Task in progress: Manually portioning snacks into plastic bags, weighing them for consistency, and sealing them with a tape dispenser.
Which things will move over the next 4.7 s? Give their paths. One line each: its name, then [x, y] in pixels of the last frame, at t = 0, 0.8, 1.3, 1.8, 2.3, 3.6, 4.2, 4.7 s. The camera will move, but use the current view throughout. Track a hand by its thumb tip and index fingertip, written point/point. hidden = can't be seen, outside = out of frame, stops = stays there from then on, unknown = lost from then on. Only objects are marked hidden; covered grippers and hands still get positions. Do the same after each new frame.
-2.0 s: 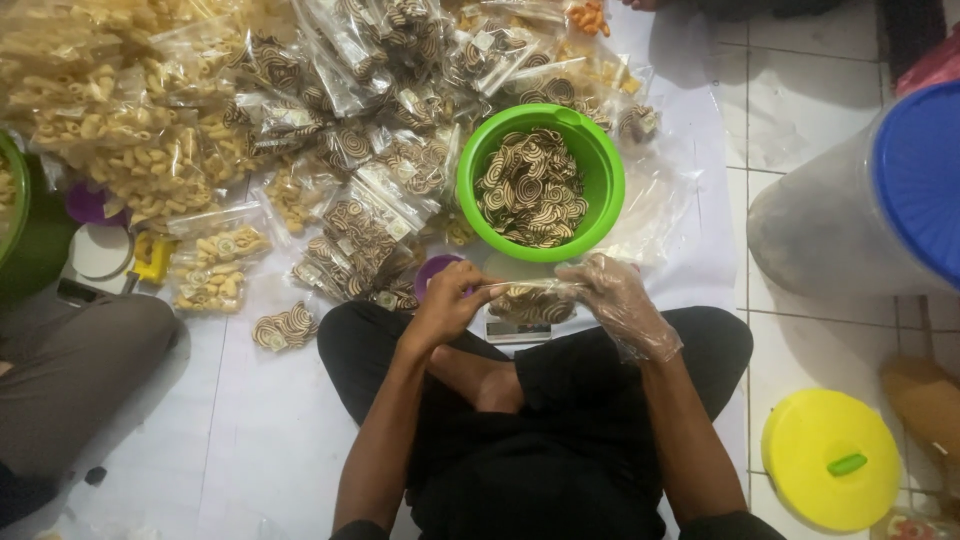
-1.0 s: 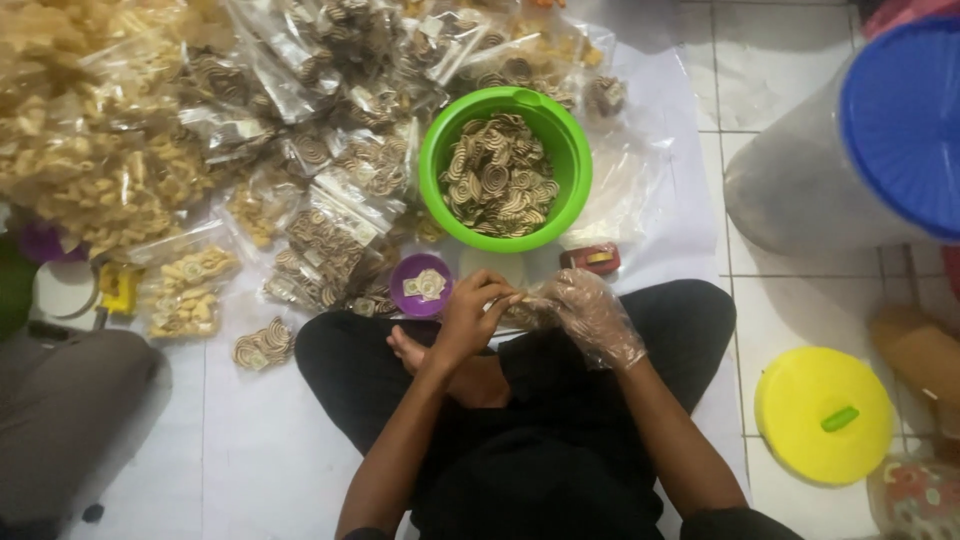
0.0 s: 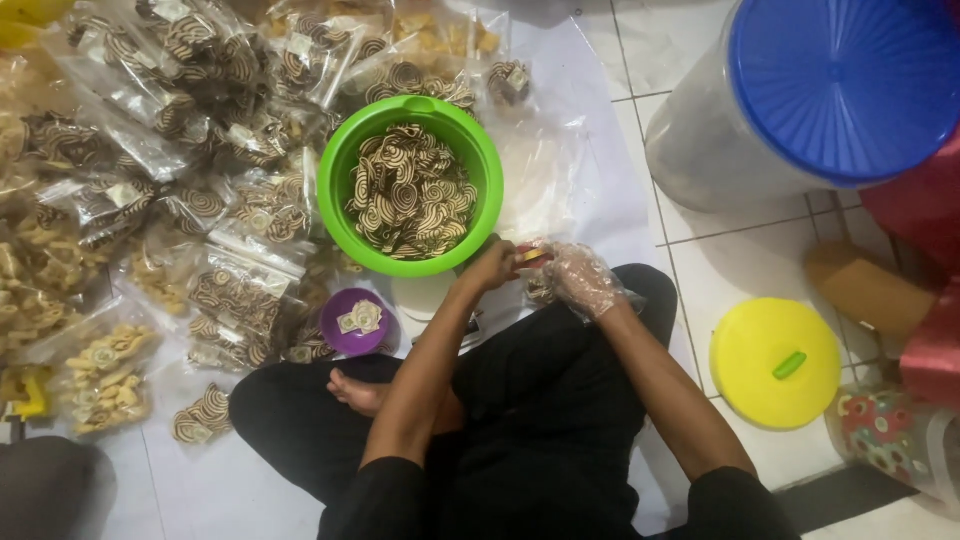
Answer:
left hand: [520, 262]/[521, 261] [520, 260]/[523, 263] [523, 256]/[522, 260] [514, 256]/[514, 258] [503, 265]/[500, 264] [531, 256]/[533, 257] [519, 261]/[519, 265] [507, 270]/[504, 272]
right hand: [545, 273]/[541, 257] [546, 280]/[542, 269] [542, 280]/[538, 279] [532, 270]/[521, 240] [528, 266]/[523, 239] [534, 289]/[536, 281] [531, 275]/[529, 248] [536, 284]/[520, 275]

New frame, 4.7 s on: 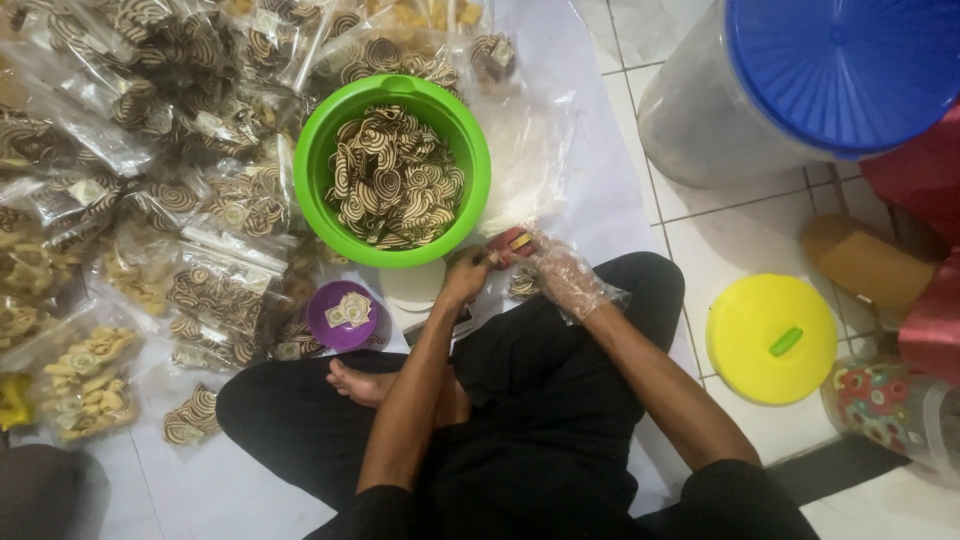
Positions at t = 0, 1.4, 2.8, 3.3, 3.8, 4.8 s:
clear bag of spiral snacks: [525, 282] [521, 290] [521, 279] [521, 272] [551, 277] hidden
left hand: [496, 258]/[493, 260] [504, 248]/[507, 254] [501, 248]/[503, 253] [505, 239]/[506, 244] [518, 234]/[518, 240] [486, 251]/[489, 256]
right hand: [526, 272]/[510, 263] [528, 270]/[525, 270] [546, 275]/[541, 274] [548, 263]/[535, 259] [555, 265]/[543, 256] [537, 250]/[524, 233]

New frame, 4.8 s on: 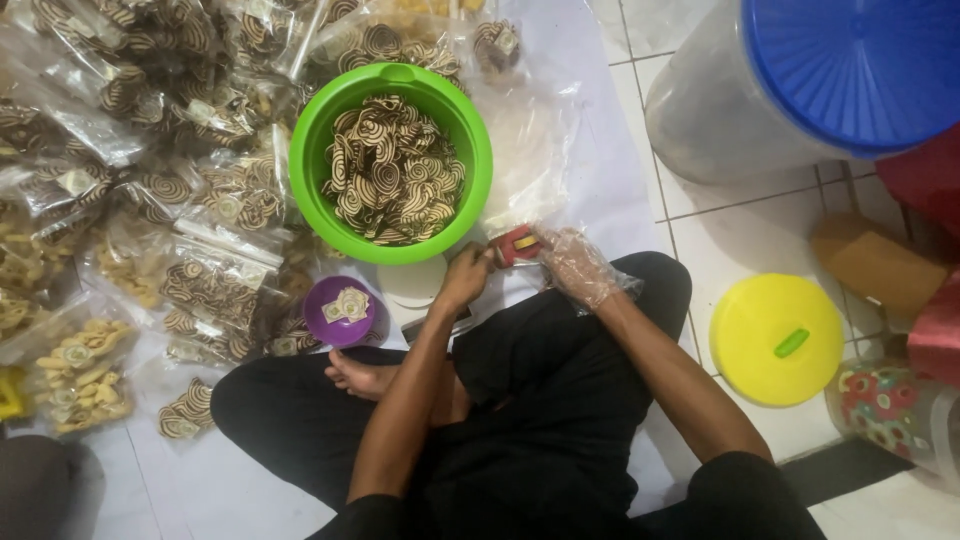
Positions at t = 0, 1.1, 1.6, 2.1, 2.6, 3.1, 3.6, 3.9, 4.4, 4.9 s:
left hand: [489, 251]/[492, 256] [507, 251]/[493, 248] [532, 249]/[524, 236] [530, 250]/[520, 240] [517, 252]/[509, 245] [503, 253]/[490, 256] [484, 255]/[478, 263] [477, 257]/[472, 259] [472, 264]/[469, 270] [496, 252]/[493, 244]
right hand: [541, 252]/[528, 234] [546, 259]/[551, 261] [536, 252]/[529, 239] [539, 236]/[524, 244] [548, 256]/[542, 254] [550, 264]/[549, 266] [547, 262]/[546, 262] [547, 262]/[547, 258] [547, 261]/[543, 250] [544, 257]/[538, 237]

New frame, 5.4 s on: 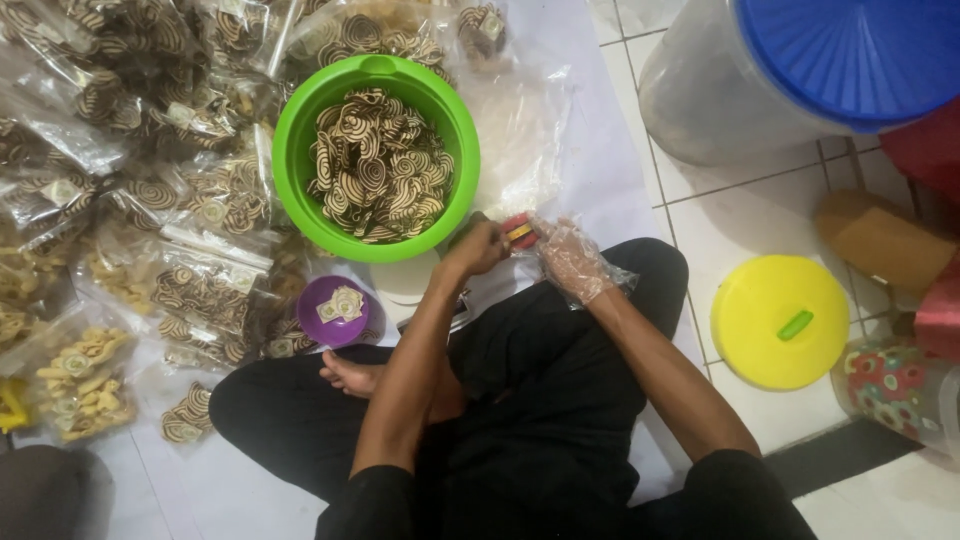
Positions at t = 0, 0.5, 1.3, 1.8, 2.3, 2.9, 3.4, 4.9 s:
right hand: [547, 252]/[544, 245] [543, 250]/[532, 224] [547, 254]/[544, 244] [542, 248]/[526, 227] [541, 252]/[531, 238] [543, 251]/[533, 225] [529, 236]/[540, 225] [543, 247]/[537, 218]

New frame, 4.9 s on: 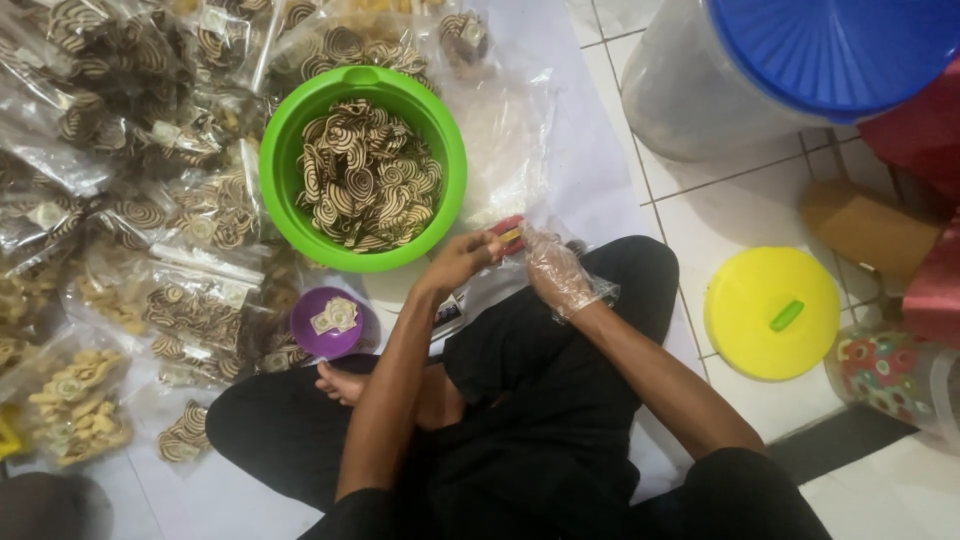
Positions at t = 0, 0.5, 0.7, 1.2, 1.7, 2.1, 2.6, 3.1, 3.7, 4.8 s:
clear bag of spiral snacks: hidden hidden hidden hidden hidden hidden hidden [511, 260] [456, 312] [430, 319]
left hand: [501, 249]/[505, 251] [468, 266]/[463, 264] [467, 266]/[461, 263] [469, 261]/[469, 258] [479, 256]/[479, 253] [480, 254]/[480, 252] [475, 260]/[483, 256] [483, 280]/[478, 248] [446, 288]/[428, 244] [426, 308]/[425, 282]
right hand: [533, 249]/[525, 220] [535, 248]/[526, 220] [533, 246]/[526, 219] [529, 243]/[524, 220] [530, 246]/[523, 222] [531, 252]/[524, 226] [526, 237]/[523, 227] [543, 262]/[526, 256] [478, 306]/[477, 291] [446, 286]/[446, 313]

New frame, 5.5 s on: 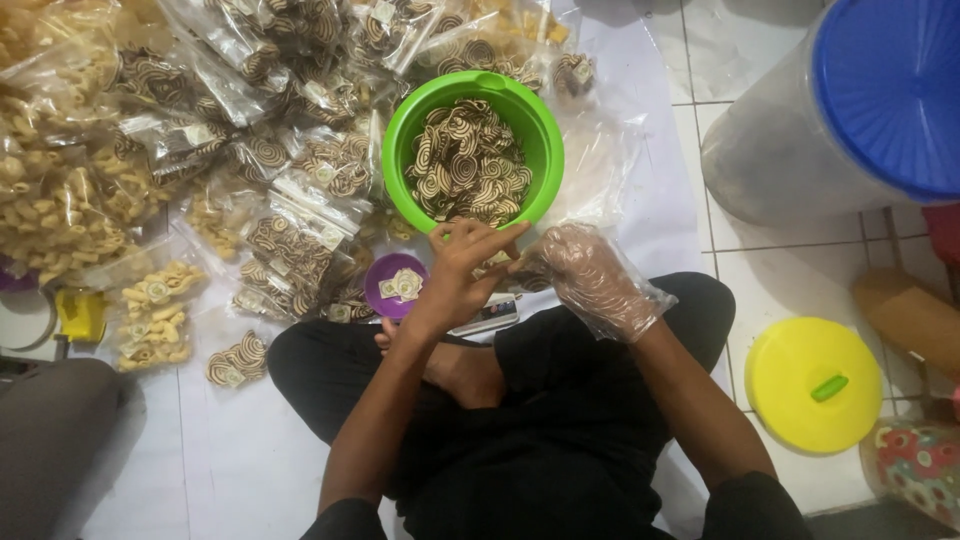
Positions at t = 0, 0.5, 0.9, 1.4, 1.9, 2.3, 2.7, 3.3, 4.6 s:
clear bag of spiral snacks: [525, 273] [522, 276] [521, 280] [520, 285] [515, 287] [498, 305] [433, 295] [297, 247] [325, 199]
left hand: [521, 270]/[529, 227] [512, 268]/[516, 213] [516, 271]/[507, 208] [517, 274]/[492, 198] [517, 291]/[519, 282] [504, 328]/[481, 309] [405, 287]/[411, 272] [243, 245]/[257, 241] [469, 297]/[464, 297]
right hand: [553, 248]/[528, 258] [551, 249]/[531, 264] [556, 252]/[534, 269] [534, 261]/[533, 273] [535, 258]/[528, 274] [494, 290]/[502, 295] [451, 270]/[454, 265] [319, 203]/[327, 193] [595, 241]/[593, 218]

